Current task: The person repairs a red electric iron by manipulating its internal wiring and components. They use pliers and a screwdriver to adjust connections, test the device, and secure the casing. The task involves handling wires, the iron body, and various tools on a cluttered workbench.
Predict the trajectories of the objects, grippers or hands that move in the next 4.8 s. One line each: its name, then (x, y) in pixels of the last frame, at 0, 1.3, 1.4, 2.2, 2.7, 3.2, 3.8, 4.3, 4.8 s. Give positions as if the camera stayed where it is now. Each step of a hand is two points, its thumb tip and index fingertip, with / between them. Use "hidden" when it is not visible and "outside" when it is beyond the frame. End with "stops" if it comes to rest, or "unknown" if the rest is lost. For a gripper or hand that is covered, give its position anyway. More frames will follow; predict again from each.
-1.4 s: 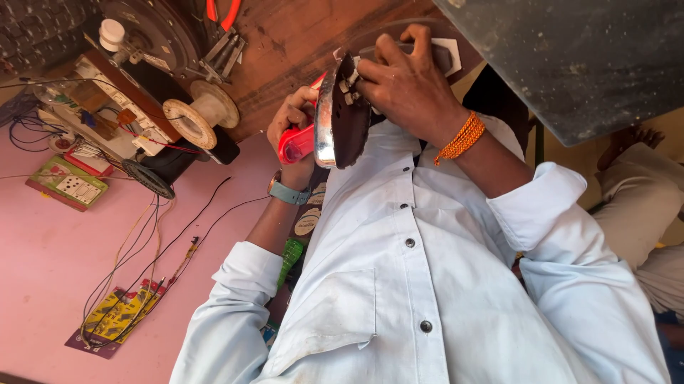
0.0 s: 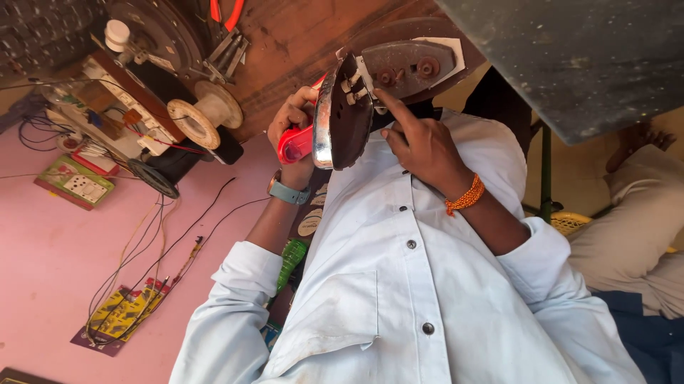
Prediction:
red electric iron: (329, 117) (314, 112) (313, 113) (325, 109) (342, 110) (341, 110) (348, 107) (344, 106) (342, 105)
left hand: (326, 115)/(302, 128) (308, 113)/(291, 121) (310, 113)/(291, 121) (314, 103)/(299, 116) (336, 107)/(314, 121) (335, 112)/(312, 123) (341, 111)/(317, 121) stops
right hand: (385, 133)/(382, 84) (371, 128)/(365, 85) (372, 127)/(364, 84) (366, 74)/(367, 72) (371, 79)/(374, 81) (371, 86)/(369, 82) (376, 88)/(370, 79) (370, 88)/(366, 79) (369, 89)/(366, 84)

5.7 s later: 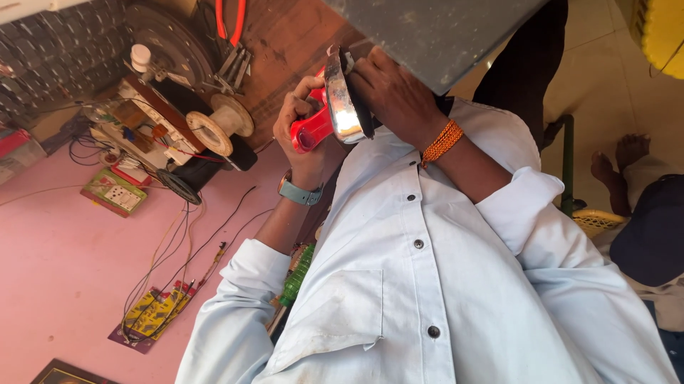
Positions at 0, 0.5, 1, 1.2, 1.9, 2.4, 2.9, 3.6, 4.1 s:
red electric iron: (336, 102) (333, 97) (332, 101) (334, 103) (332, 98) (355, 92) (397, 67) (434, 45) (471, 21)
left hand: (328, 112)/(306, 119) (324, 107)/(305, 116) (325, 104)/(304, 117) (324, 108)/(305, 120) (326, 105)/(306, 115) (344, 107)/(322, 112) (377, 88)/(358, 66) (417, 69)/(416, 36) (422, 53)/outside
right hand: (365, 93)/(354, 78) (362, 80)/(356, 71) (366, 85)/(360, 76) (366, 89)/(360, 78) (366, 88)/(368, 82) (458, 60)/(454, 54) (489, 40)/(479, 7) (636, 6)/outside (561, 38)/outside

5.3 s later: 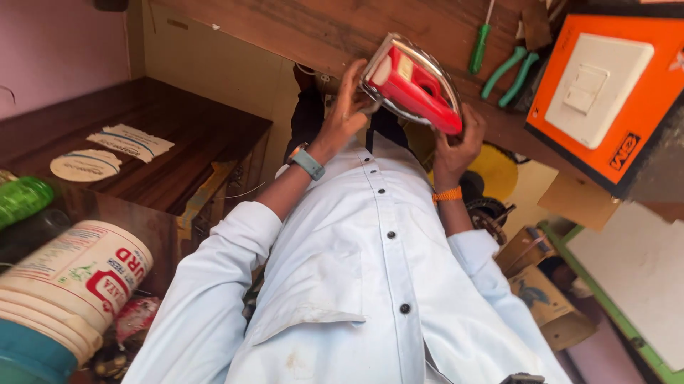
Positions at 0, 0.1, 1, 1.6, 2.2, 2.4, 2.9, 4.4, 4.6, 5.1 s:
red electric iron: (415, 87) (414, 82) (408, 74) (408, 57) (409, 36) stops
white power cord with plug: hidden hidden (328, 81) (328, 81) (328, 81) (328, 81) (328, 81) (317, 68) (302, 67) (200, 146)
left hand: (360, 118)/(358, 58) (353, 114)/(349, 56) (353, 90)/(366, 47) (354, 79)/(352, 14) (285, 73)/(274, 34) (255, 118)/(256, 96) (254, 130)/(256, 117) (338, 258)/(333, 246) (339, 243)/(332, 228) (263, 145)/(230, 112)
right hand: (438, 122)/(465, 104) (432, 116)/(459, 97) (444, 111)/(476, 72) (452, 92)/(468, 73) (459, 98)/(465, 80) (470, 144)/(465, 137) (425, 209)/(425, 206) (325, 79)/(320, 68) (316, 98)/(312, 83) (269, 105)/(264, 78)

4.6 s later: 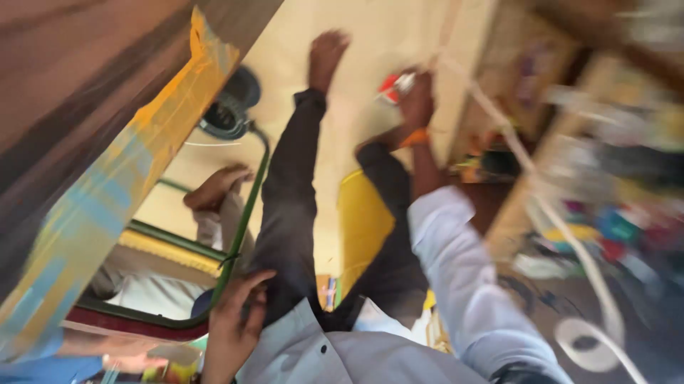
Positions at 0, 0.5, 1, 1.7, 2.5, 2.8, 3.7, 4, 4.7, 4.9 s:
white power cord with plug: (486, 105) outside outside outside stops
red test lead wire: hidden outside outside outside outside outside outside (543, 113) outside outside
left hand: (254, 302)/(263, 277) (459, 292)/(561, 249) (619, 331)/(623, 318) outside outside unknown
right hand: (388, 75)/(409, 59) outside unknown

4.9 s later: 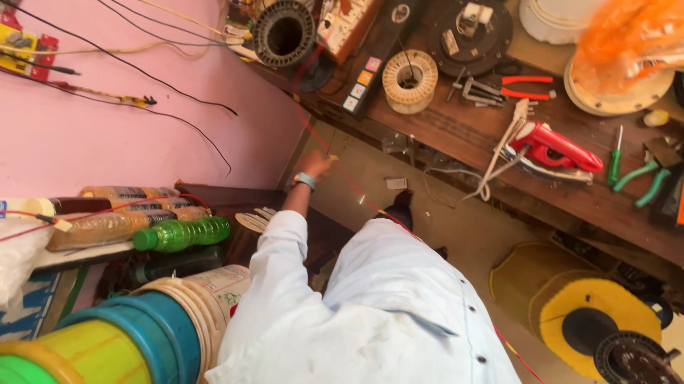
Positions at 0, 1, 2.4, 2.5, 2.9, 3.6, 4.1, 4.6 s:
red test lead wire: (358, 194) (518, 163) (508, 176) (501, 181) (498, 189) stops
left hand: (339, 145)/(332, 148) (481, 107)/(499, 116) (498, 111)/(499, 111) (497, 118)/(494, 116) (497, 135)/(488, 136) (496, 135)/(485, 137) stops
right hand: (614, 359)/(604, 361) (551, 206)/(547, 214) (624, 153)/(624, 145) (604, 150)/(604, 144) (582, 147)/(580, 146) (574, 146)/(574, 147) stops

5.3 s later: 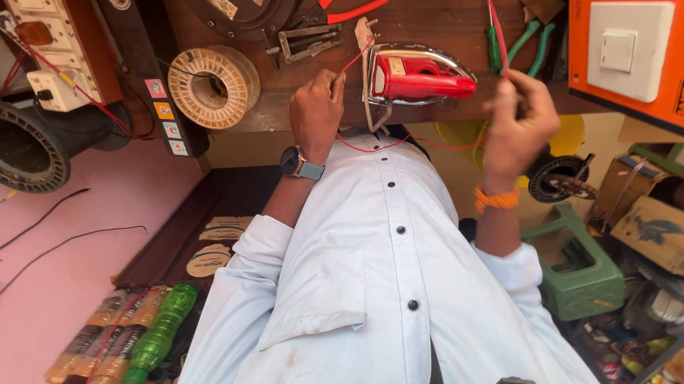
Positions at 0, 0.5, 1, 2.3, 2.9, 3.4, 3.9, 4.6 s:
red test lead wire: (383, 147) (367, 156) (361, 144) (344, 141) (354, 141) (356, 138) (348, 137) (407, 161)
left hand: (342, 76)/(334, 83) (330, 76)/(322, 79) (327, 66)/(317, 70) (329, 71)/(319, 74) (331, 68)/(320, 71) (332, 68)/(321, 72) (330, 64)/(320, 69) (373, 129)/(381, 117)
right hand: (500, 85)/(499, 78) (464, 176)/(461, 170) (456, 171)/(456, 159) (436, 162)/(435, 150) (438, 164)/(439, 152) (436, 160)/(440, 148) (433, 158)/(439, 147) (434, 162)/(437, 156)

